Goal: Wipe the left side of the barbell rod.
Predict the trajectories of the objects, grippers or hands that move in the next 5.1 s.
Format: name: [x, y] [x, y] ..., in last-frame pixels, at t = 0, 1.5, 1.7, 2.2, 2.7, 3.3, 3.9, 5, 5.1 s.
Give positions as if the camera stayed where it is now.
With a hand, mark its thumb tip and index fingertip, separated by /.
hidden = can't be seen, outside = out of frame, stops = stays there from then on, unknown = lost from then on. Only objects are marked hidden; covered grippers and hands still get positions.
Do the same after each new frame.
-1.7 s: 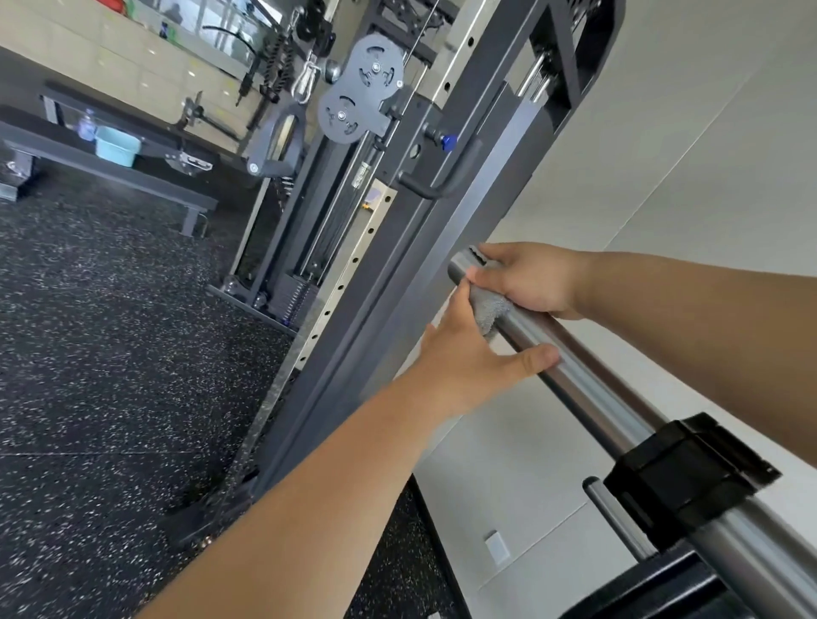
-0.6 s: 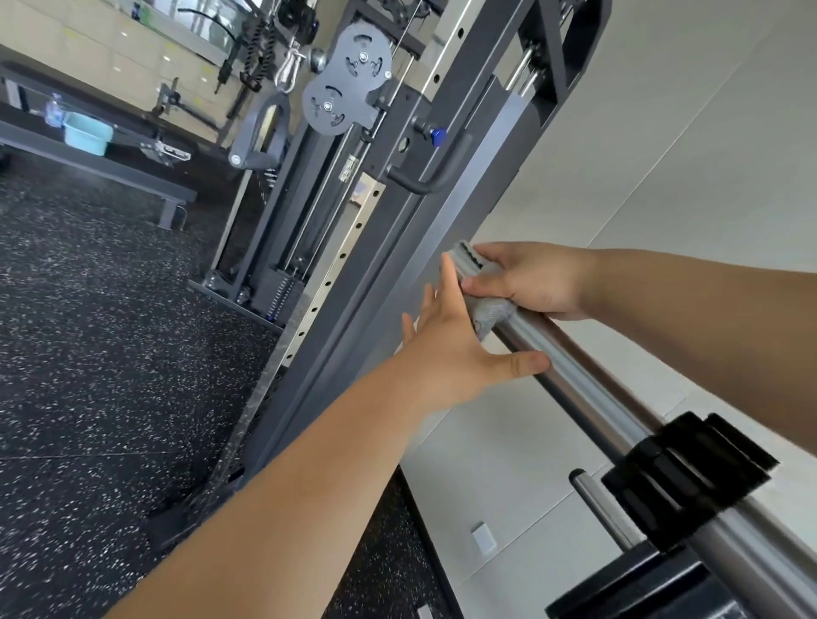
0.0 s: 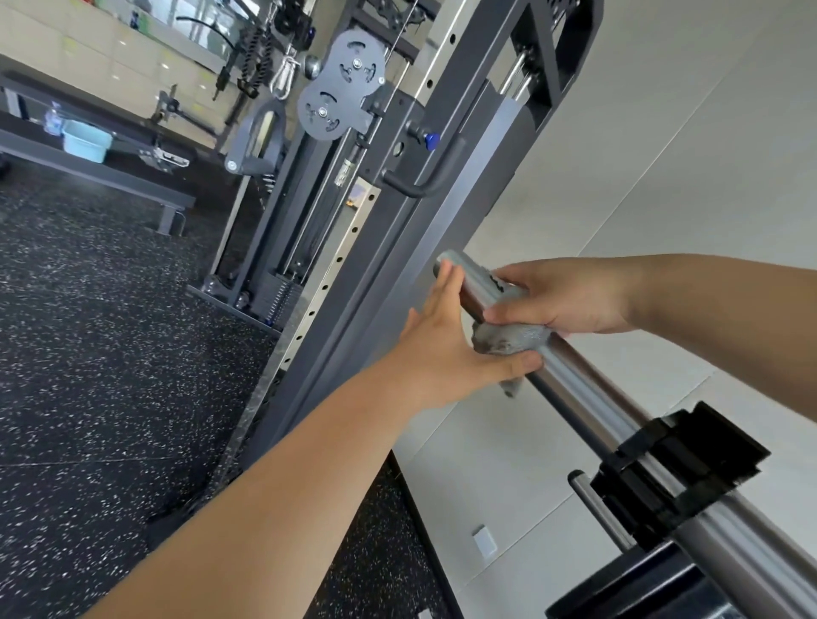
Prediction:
gray cleaning cloth: [508, 336] [478, 303] [509, 334] [500, 316] [512, 339] [520, 333] [554, 380] outside outside
steel barbell: [606, 419] [608, 419] [608, 420] [612, 424] [613, 425] [611, 425] [724, 538] outside outside
left hand: [537, 361]/[460, 261] [545, 361]/[458, 260] [540, 357]/[452, 264] [541, 350]/[474, 261] [551, 371]/[461, 274] [546, 359]/[452, 265] [523, 374]/[496, 271] outside outside
right hand: [478, 323]/[479, 319] [453, 285]/[448, 256] [489, 309]/[490, 316] [480, 338]/[468, 294] [486, 336]/[472, 271] [496, 310]/[490, 317] [523, 341]/[564, 372] outside outside

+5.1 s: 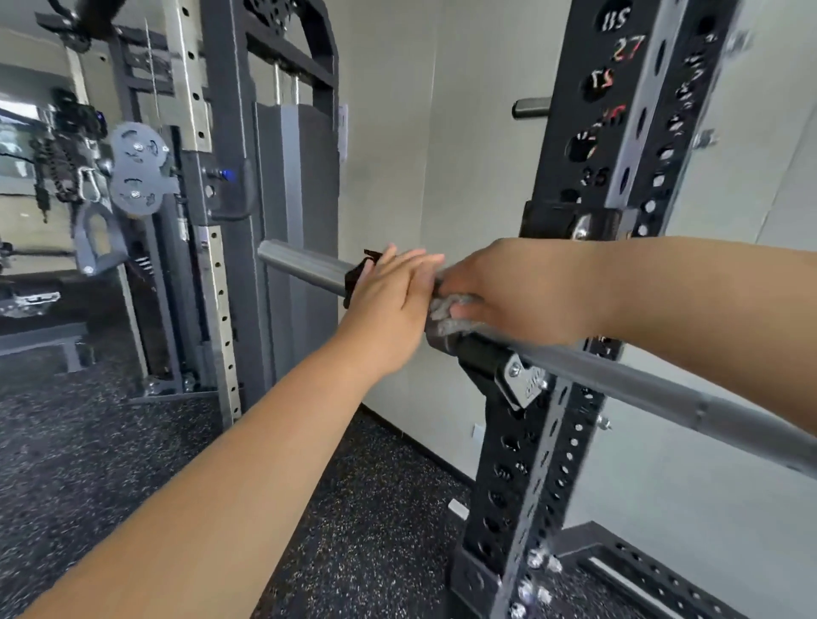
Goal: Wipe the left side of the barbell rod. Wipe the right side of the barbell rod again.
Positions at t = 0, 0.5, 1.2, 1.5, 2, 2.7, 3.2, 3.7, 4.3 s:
gray cleaning cloth: [448, 315] [531, 336] outside outside hidden hidden hidden hidden hidden
steel barbell: [574, 368] [501, 339] outside hidden hidden hidden hidden hidden hidden
left hand: [421, 263]/[441, 258] [474, 285]/[473, 303] outside/[780, 401] outside unknown
right hand: [441, 298]/[450, 298] [562, 355]/[560, 360] outside outside unknown

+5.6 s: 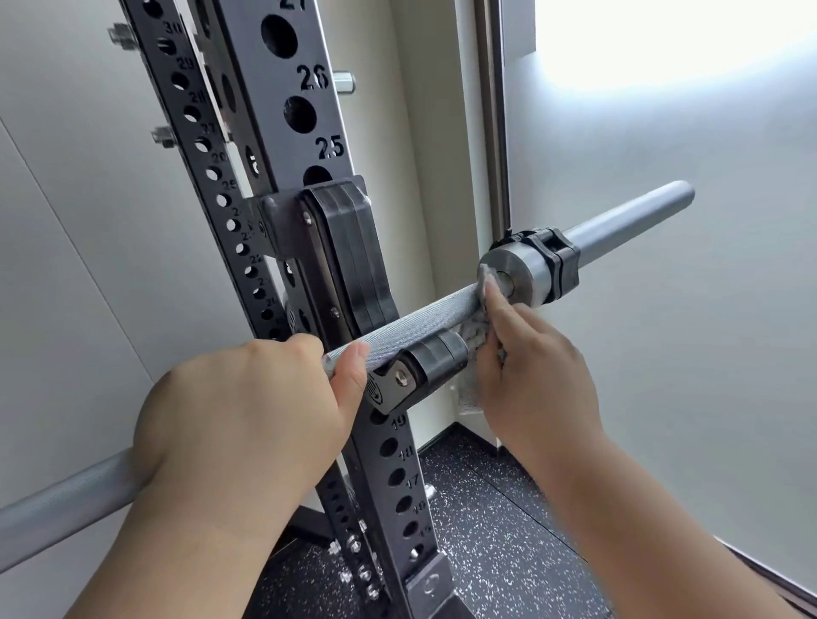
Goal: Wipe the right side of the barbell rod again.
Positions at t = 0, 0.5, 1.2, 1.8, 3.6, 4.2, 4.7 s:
gray cleaning cloth: [475, 338] [479, 344] [485, 354] [489, 346] [488, 345] [485, 344] [481, 353]
steel barbell: [364, 351] [374, 347] [371, 354] [369, 352] hidden hidden [398, 334]
left hand: [344, 332]/[295, 394] [346, 334]/[292, 396] [327, 335]/[290, 388] [339, 328]/[297, 382] unknown
right hand: [491, 337]/[489, 268] [490, 326]/[505, 256] [496, 335]/[497, 257] [505, 328]/[504, 254] [500, 332]/[506, 253] [494, 346]/[515, 265] [492, 352]/[499, 283]

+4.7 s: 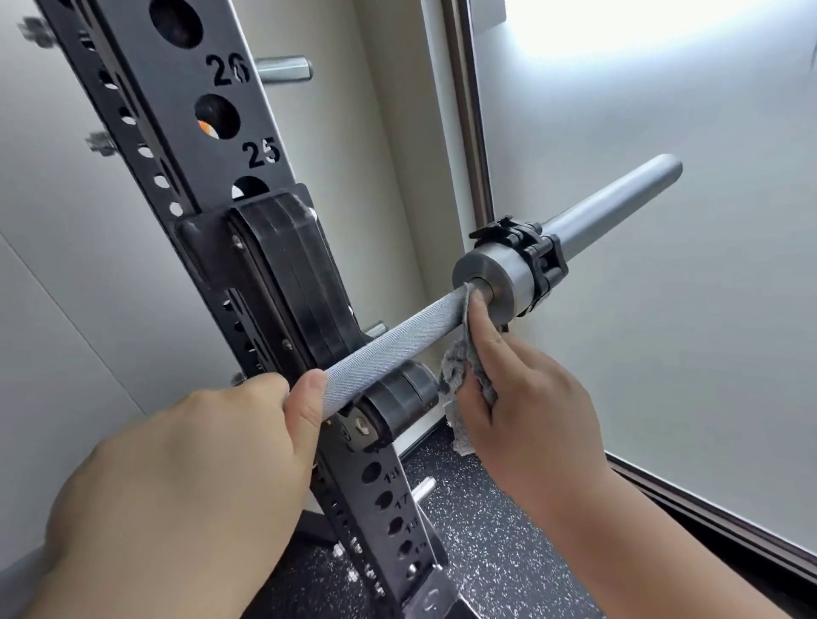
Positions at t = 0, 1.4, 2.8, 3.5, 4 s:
gray cleaning cloth: [460, 373] [456, 375] [460, 381] [477, 359] [472, 348]
steel barbell: [357, 370] [409, 338] [381, 356] stops
left hand: [307, 366]/[269, 461] [322, 346]/[335, 392] [309, 346]/[242, 449] [304, 358]/[243, 439] [293, 375]/[229, 453]
right hand: [472, 371]/[475, 292] [469, 373]/[458, 305] [475, 382]/[462, 301] [491, 367]/[484, 279] [492, 345]/[477, 283]

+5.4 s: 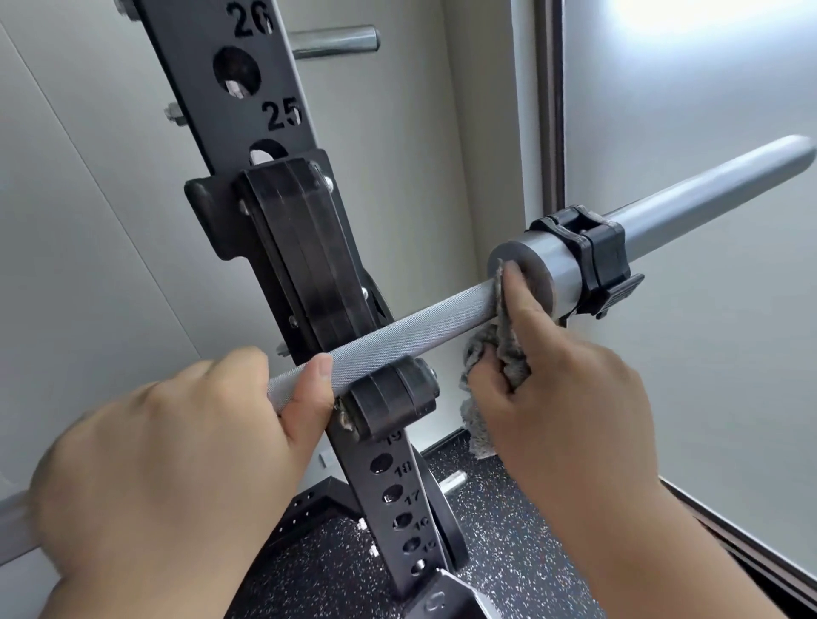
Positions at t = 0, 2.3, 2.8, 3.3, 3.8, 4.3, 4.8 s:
gray cleaning cloth: [492, 357] [508, 366] [472, 398] [480, 384] [513, 359] [505, 375] [481, 371]
steel barbell: [377, 350] hidden hidden [359, 356] [356, 359] [369, 353] [351, 360]
right hand: [487, 356]/[500, 264] [507, 362]/[509, 257] [466, 396]/[473, 279] [476, 380]/[482, 263] [513, 363]/[510, 250] [514, 378]/[534, 269] [488, 362]/[504, 266]

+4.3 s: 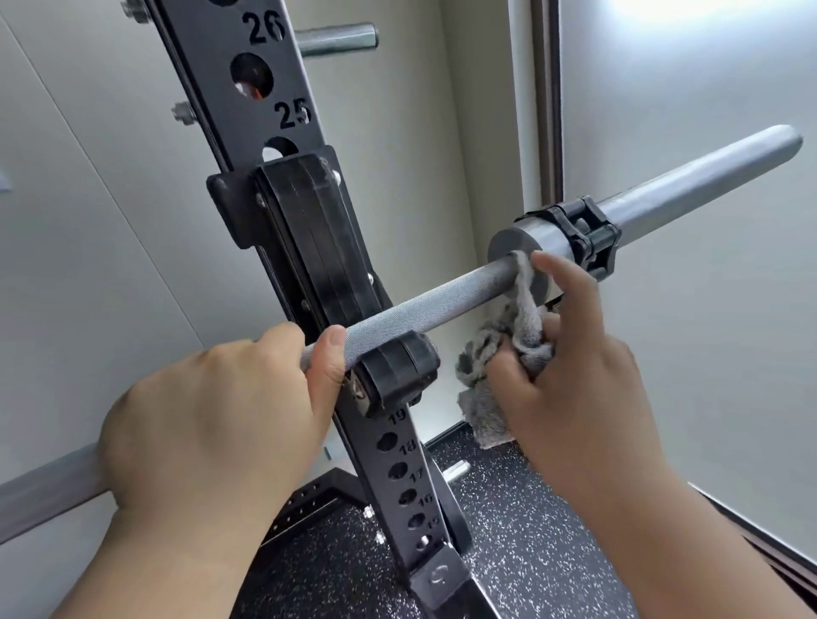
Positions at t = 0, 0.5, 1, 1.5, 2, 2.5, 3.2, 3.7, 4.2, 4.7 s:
gray cleaning cloth: [500, 351] [479, 349] [497, 346] [497, 336] [491, 331] [471, 295] [488, 296] [484, 296] [490, 296] [459, 315]
steel barbell: [377, 331] [360, 337] [363, 337] [373, 332] [365, 336] [371, 332] [378, 329] [381, 329] [377, 330] [384, 327]
left hand: [321, 314]/[270, 388] [320, 321]/[266, 394] [320, 320]/[265, 391] [321, 307]/[278, 401] [331, 308]/[268, 399] [329, 304]/[280, 395] [326, 307]/[281, 398] [323, 308]/[278, 400] [321, 336]/[275, 381] [328, 312]/[275, 405]
right hand: [509, 354]/[527, 253] [485, 341]/[499, 251] [496, 334]/[480, 243] [495, 343]/[518, 251] [496, 331]/[511, 285] [456, 307]/[475, 255] [464, 317]/[484, 260] [496, 326]/[484, 263] [509, 331]/[493, 261] [483, 362]/[456, 287]

